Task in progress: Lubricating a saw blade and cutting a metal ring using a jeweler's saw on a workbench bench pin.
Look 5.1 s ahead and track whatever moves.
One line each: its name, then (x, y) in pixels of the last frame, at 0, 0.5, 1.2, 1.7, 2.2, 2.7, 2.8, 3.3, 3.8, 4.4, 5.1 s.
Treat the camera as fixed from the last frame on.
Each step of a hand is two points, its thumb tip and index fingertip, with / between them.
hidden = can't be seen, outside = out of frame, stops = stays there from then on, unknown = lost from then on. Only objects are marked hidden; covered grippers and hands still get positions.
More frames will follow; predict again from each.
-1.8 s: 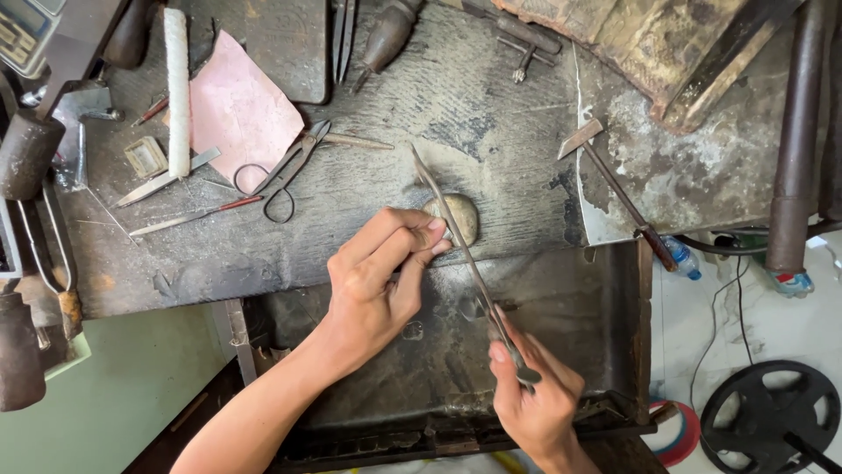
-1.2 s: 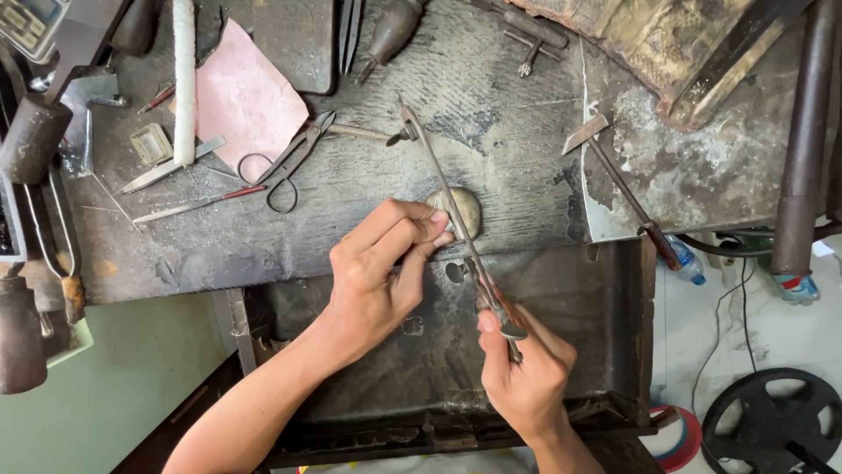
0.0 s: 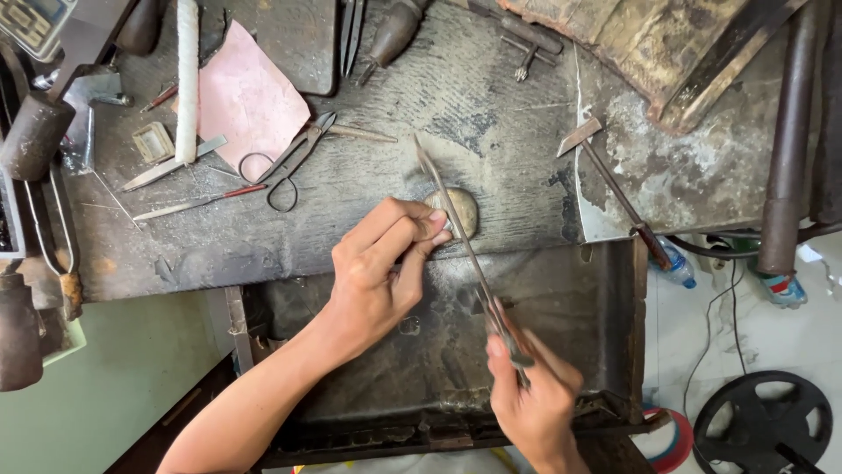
jeweler's saw: (472, 261) (489, 273) (459, 230) (474, 259) (460, 233) (478, 267) (476, 255) (465, 233) (472, 253) (467, 246) (475, 263)
right hand: (493, 346)/(493, 323) (504, 360)/(511, 334) (488, 322)/(492, 291) (493, 342)/(496, 312) (486, 325)/(491, 292) (500, 351)/(503, 320) (499, 345)/(499, 325) (488, 324)/(489, 302) (501, 339)/(504, 308) (494, 326)/(500, 300) (502, 346)/(505, 314)

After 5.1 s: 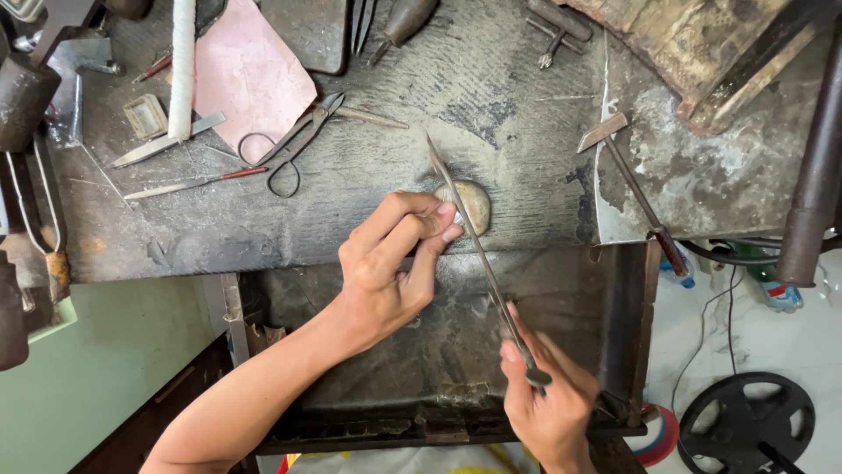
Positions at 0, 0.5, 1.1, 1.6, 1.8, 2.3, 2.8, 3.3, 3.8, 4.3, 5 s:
jeweler's saw: (483, 261) (477, 244) (488, 266) (493, 263) (484, 253) (477, 246) (480, 259) (457, 247) (484, 272) (471, 237) (471, 233)
left hand: (451, 221)/(442, 231) (454, 223)/(442, 231) (452, 221)/(442, 234) (454, 223)/(446, 232) (452, 223)/(453, 216) (454, 223)/(447, 227) (454, 224)/(447, 226) (443, 224)/(432, 243) (453, 225)/(444, 230) stops
right hand: (508, 348)/(512, 315) (500, 336)/(506, 305) (511, 353)/(511, 323) (512, 352)/(512, 324) (509, 343)/(513, 315) (499, 333)/(508, 305) (510, 336)/(511, 312) (520, 327)/(502, 297) (509, 345)/(512, 316) (498, 326)/(501, 292) (499, 323)/(501, 290)

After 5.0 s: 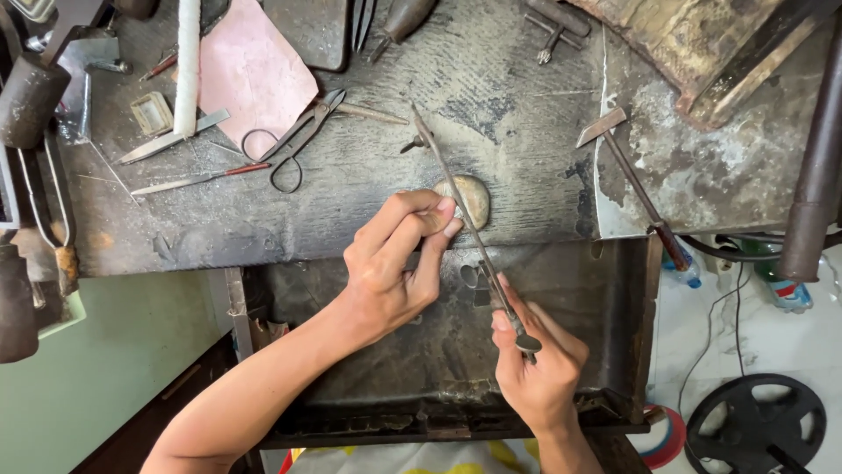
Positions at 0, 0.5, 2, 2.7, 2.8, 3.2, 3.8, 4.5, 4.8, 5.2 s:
jeweler's saw: (471, 228) (479, 247) (481, 261) (485, 263) (483, 254) (475, 237) (511, 270) (589, 252) stops
right hand: (499, 317)/(500, 284) (506, 335)/(510, 305) (508, 337)/(515, 312) (509, 344)/(513, 311) (508, 339)/(510, 306) (499, 325)/(503, 292) (519, 346)/(524, 318) (549, 334)/(556, 304) stops

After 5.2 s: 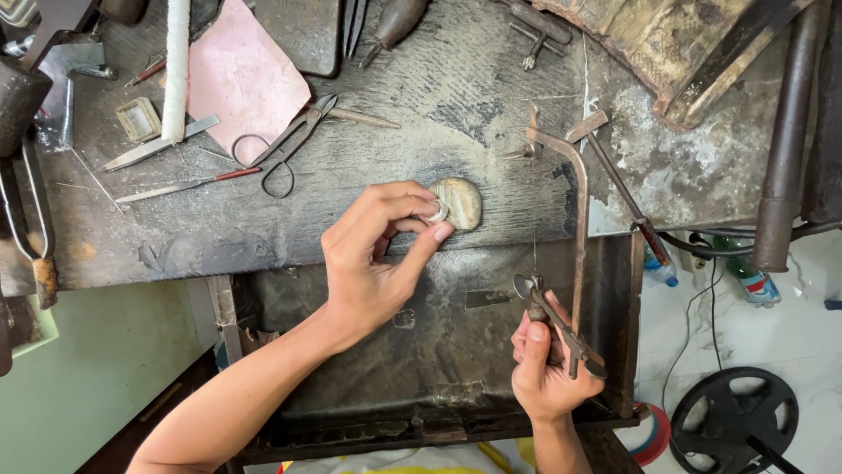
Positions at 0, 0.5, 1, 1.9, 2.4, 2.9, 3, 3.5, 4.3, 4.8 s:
jeweler's saw: (578, 245) (576, 242) (577, 242) (577, 242) (574, 244) (568, 246) (565, 247) (558, 253) (483, 269) (509, 257)
silver ring: (435, 212) (436, 215) (436, 215) (435, 209) (404, 204) (396, 204) stops
white wax candle: (176, 62) (176, 62) (176, 62) (176, 62) (176, 62) (176, 62) (174, 59) (255, 127) (382, 268) (262, 134)
left hand: (446, 225)/(434, 213) (448, 227)/(434, 210) (434, 223)/(436, 203) (435, 225)/(427, 193) (398, 220)/(403, 193) (194, 97)/(164, 82) (198, 85)/(160, 60) (251, 144)/(258, 108) (369, 267)/(370, 228) (278, 171)/(291, 118)
right hand: (538, 327)/(544, 299) (537, 325)/(546, 297) (538, 326)/(548, 298) (537, 326)/(548, 298) (537, 326)/(545, 300) (535, 327)/(545, 301) (534, 328)/(545, 303) (522, 340)/(529, 311) (490, 351)/(496, 323) (500, 350)/(509, 321)

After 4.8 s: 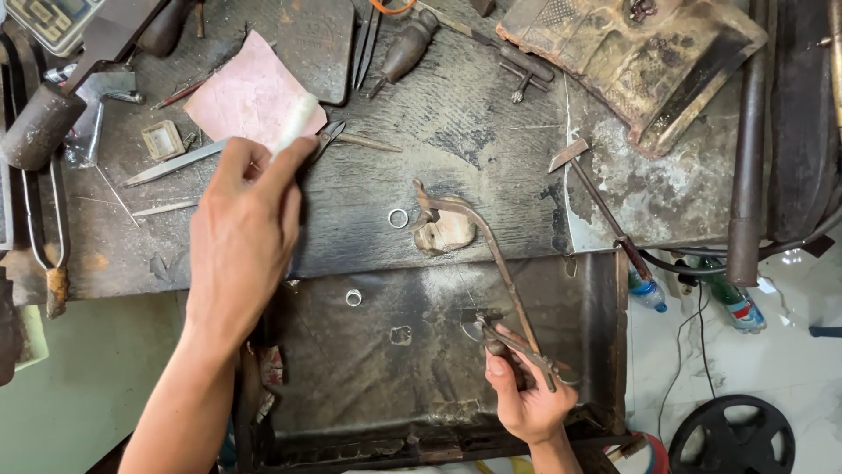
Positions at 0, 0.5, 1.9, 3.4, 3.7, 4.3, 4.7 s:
jeweler's saw: (503, 273) (505, 271) (491, 258) (458, 241) (460, 241) (465, 255) (474, 276)
silver ring: (397, 219) (397, 219) (444, 231) stops
white wax candle: (279, 151) (224, 123) (233, 91) stops
pink paper sheet: (254, 100) (236, 87) (222, 71) stops
left hand: (291, 186)/(306, 138) (247, 136)/(249, 102) (446, 241)/(441, 224) (442, 228)/(439, 231) stops
right hand: (495, 362)/(504, 334) (498, 361)/(506, 334) (485, 340)/(491, 317) (476, 326)/(485, 299) (475, 328)/(485, 311) (483, 345)/(490, 323) (494, 357)/(500, 330)

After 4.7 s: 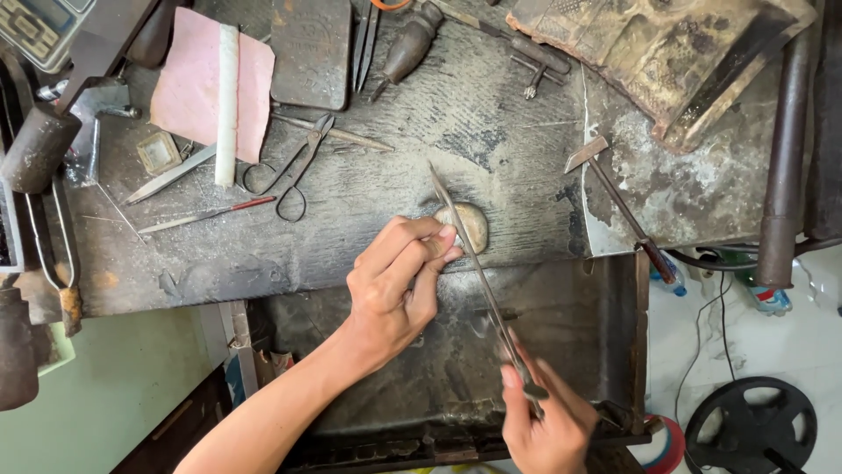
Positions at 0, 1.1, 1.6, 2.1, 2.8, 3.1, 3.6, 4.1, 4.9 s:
jeweler's saw: (485, 286) (486, 287) (467, 244) (486, 281) (488, 286) (473, 266) (475, 257) (469, 251) (490, 290)
right hand: (507, 370)/(514, 342) (510, 373)/(513, 347) (493, 339)/(496, 309) (508, 369)/(510, 345) (507, 374)/(512, 352) (499, 357)/(504, 328) (501, 344)/(506, 318) (496, 338)/(500, 310) (519, 373)/(520, 345)

